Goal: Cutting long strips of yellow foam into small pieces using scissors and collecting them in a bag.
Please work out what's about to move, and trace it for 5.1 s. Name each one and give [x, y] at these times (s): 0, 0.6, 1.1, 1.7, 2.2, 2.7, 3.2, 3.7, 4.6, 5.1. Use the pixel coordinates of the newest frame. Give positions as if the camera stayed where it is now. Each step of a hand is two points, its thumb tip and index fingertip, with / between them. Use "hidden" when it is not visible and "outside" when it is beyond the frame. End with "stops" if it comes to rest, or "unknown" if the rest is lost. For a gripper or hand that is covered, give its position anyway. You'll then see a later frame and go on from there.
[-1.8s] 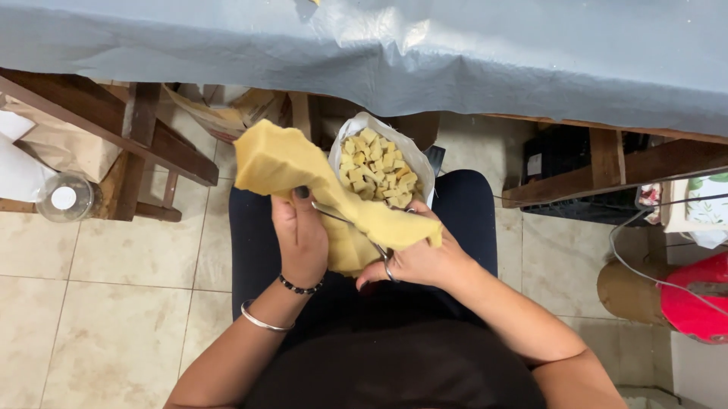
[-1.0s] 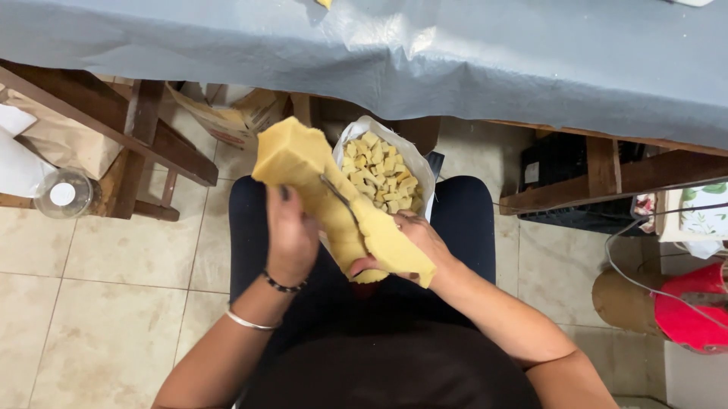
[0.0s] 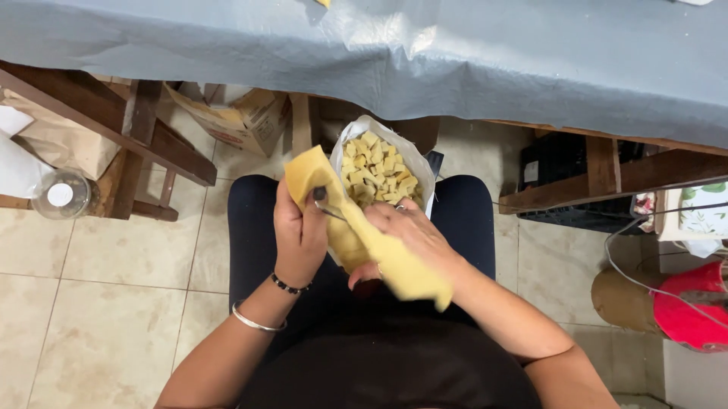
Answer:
metal scissors: [337, 215] [340, 197] [339, 199] [344, 193] [327, 178] [335, 177] [419, 238] [406, 216] [414, 209] [455, 187]
long thick yellow foam strip: [336, 216] [330, 206] [339, 215] [341, 221] [332, 232] [333, 232] [307, 201] outside [311, 181] [314, 130]
thin ragged yellow foam strip: hidden hidden hidden hidden hidden hidden [319, 135] outside hidden hidden
left hand: [311, 192]/[309, 172] [302, 170]/[313, 157] [319, 189]/[325, 179] [334, 186]/[335, 179] [345, 191]/[338, 167] [363, 196]/[333, 162] [303, 133]/[276, 108] outside [296, 114]/[289, 74] [373, 251]/[351, 164]
right hand: [356, 288]/[370, 236] [352, 275]/[377, 238] [349, 281]/[364, 221] [351, 273]/[366, 230] [343, 268]/[362, 233] [357, 275]/[373, 249] [436, 290]/[426, 271] [400, 245]/[397, 243] [378, 262]/[375, 217] [389, 233]/[395, 204]

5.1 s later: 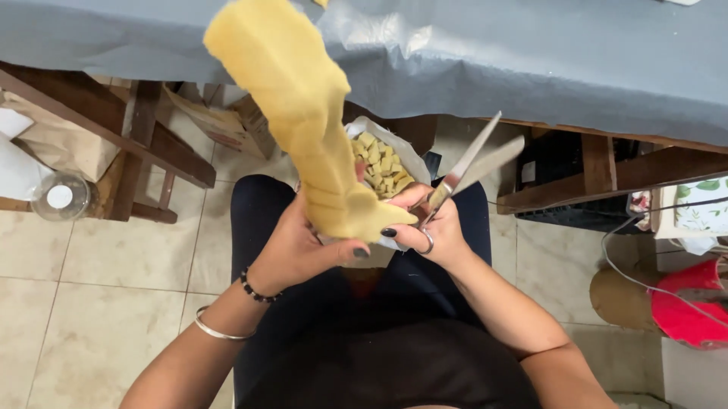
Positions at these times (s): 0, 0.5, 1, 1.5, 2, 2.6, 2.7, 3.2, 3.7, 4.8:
metal scissors: [448, 185] [427, 169] [388, 231] [385, 225] [376, 225] [376, 236] [374, 231] [374, 224] [370, 235] [370, 238]
long thick yellow foam strip: [309, 131] [296, 127] [292, 118] [294, 120] [300, 120] [301, 125] [300, 125] [300, 128] [307, 151] [303, 179]
left hand: [368, 248]/[346, 163] [366, 237]/[348, 184] [357, 210]/[349, 179] [347, 220]/[346, 184] [352, 208]/[344, 195] [353, 220]/[354, 201] [351, 220]/[351, 203] [345, 218]/[339, 185] [348, 230]/[344, 218] [341, 228]/[338, 220]
right hand: [384, 231]/[391, 203] [384, 224]/[392, 198] [383, 289]/[382, 224] [382, 276]/[390, 232] [369, 275]/[388, 243] [363, 292]/[374, 228] [358, 283]/[375, 234] [361, 267]/[385, 244] [364, 291]/[380, 238] [360, 287]/[374, 233]

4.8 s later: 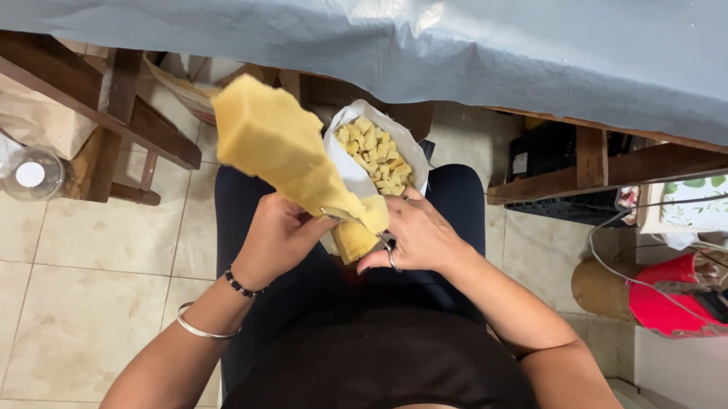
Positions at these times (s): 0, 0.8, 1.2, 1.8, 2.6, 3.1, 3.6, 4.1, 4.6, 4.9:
metal scissors: [366, 228] [359, 216] [374, 237] [361, 229] [349, 222] [333, 203] [356, 221] [346, 191] stops
long thick yellow foam strip: [298, 165] [288, 153] [296, 190] [303, 171] [318, 191] [314, 188] [323, 204] [333, 210] [331, 216] [330, 233]
left hand: [337, 218]/[334, 209] [312, 203]/[299, 168] [328, 212]/[325, 192] [328, 202]/[332, 176] [333, 203]/[326, 178] [328, 196]/[323, 169] [315, 189]/[304, 162] [330, 187]/[326, 171] [329, 180]/[311, 135] [328, 177]/[330, 164]
right hand: [356, 279]/[370, 223] [360, 257]/[389, 235] [358, 292]/[380, 233] [358, 266]/[382, 242] [366, 299]/[378, 242] [376, 256]/[363, 229] [348, 280]/[369, 226] [347, 271]/[366, 226] [354, 249]/[373, 232] [356, 247]/[365, 224]

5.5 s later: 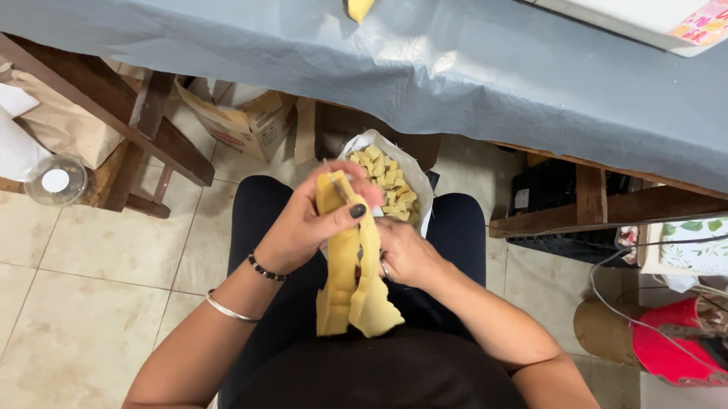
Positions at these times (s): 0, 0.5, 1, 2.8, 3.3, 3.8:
metal scissors: [362, 233] [354, 202] [355, 205] [403, 213] [409, 223] [405, 225]
long thick yellow foam strip: [339, 252] [350, 249] [349, 232] hidden outside outside
left hand: [370, 208]/[365, 173] [382, 212]/[368, 213] [343, 203]/[336, 174] unknown
right hand: [362, 263]/[367, 246] [353, 287]/[354, 243] [358, 277]/[374, 239] [387, 240]/[393, 230] [386, 245]/[396, 229] [384, 235]/[397, 228]

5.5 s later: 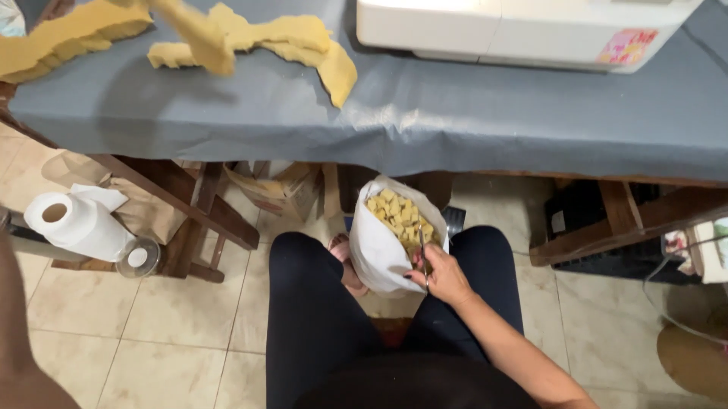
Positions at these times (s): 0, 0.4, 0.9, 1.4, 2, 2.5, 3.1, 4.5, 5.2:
metal scissors: [423, 256] [418, 270] [412, 251] [416, 255] [453, 218] [462, 220] [413, 277] [409, 271] [408, 271]
thin ragged yellow foam strip: [196, 32] [336, 274] [372, 280] [364, 282] [299, 259] [297, 263] [367, 293] [350, 298] [354, 295]
left hand: [108, 45]/[115, 38] [360, 226]/[364, 214] [395, 228]/[393, 221] [394, 236]/[389, 224] [351, 286]/[352, 274] [350, 294]/[349, 281] [386, 247]/[389, 230] [379, 255]/[382, 250] [381, 254]/[378, 245]
right hand: [406, 274]/[417, 261] [410, 307]/[411, 288] [401, 277]/[410, 277] [409, 278]/[417, 285] [438, 238]/[448, 236] [446, 235]/[453, 233] [408, 315]/[413, 300] [410, 304]/[422, 305] [407, 305]/[421, 306]

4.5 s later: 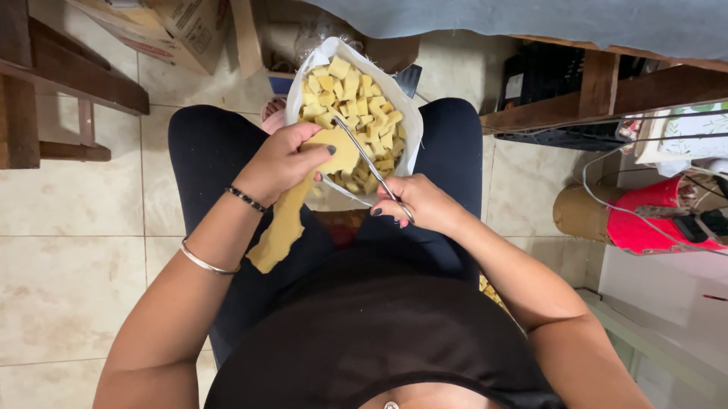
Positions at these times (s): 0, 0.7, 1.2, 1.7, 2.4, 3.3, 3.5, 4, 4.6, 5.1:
thin ragged yellow foam strip: [292, 202] [298, 198] [327, 202] [298, 194] [306, 189] [305, 199] [306, 193] [323, 189] [307, 187] [309, 180]
left hand: [331, 151]/[334, 139] [335, 149]/[328, 132] [348, 151]/[344, 133] [323, 145]/[323, 128] [332, 136]/[324, 124] [352, 156]/[333, 125] [350, 164]/[333, 135] [340, 153]/[334, 130] [333, 149]/[330, 127] [330, 147]/[312, 128]
right hand: [372, 211]/[385, 210] [368, 213]/[384, 211] [365, 215]/[369, 208] [376, 208]/[382, 208] [380, 212]/[384, 212] [379, 220]/[390, 207] [378, 209]/[390, 205] [379, 214]/[382, 205] [383, 224]/[388, 208] [388, 217]/[392, 211]

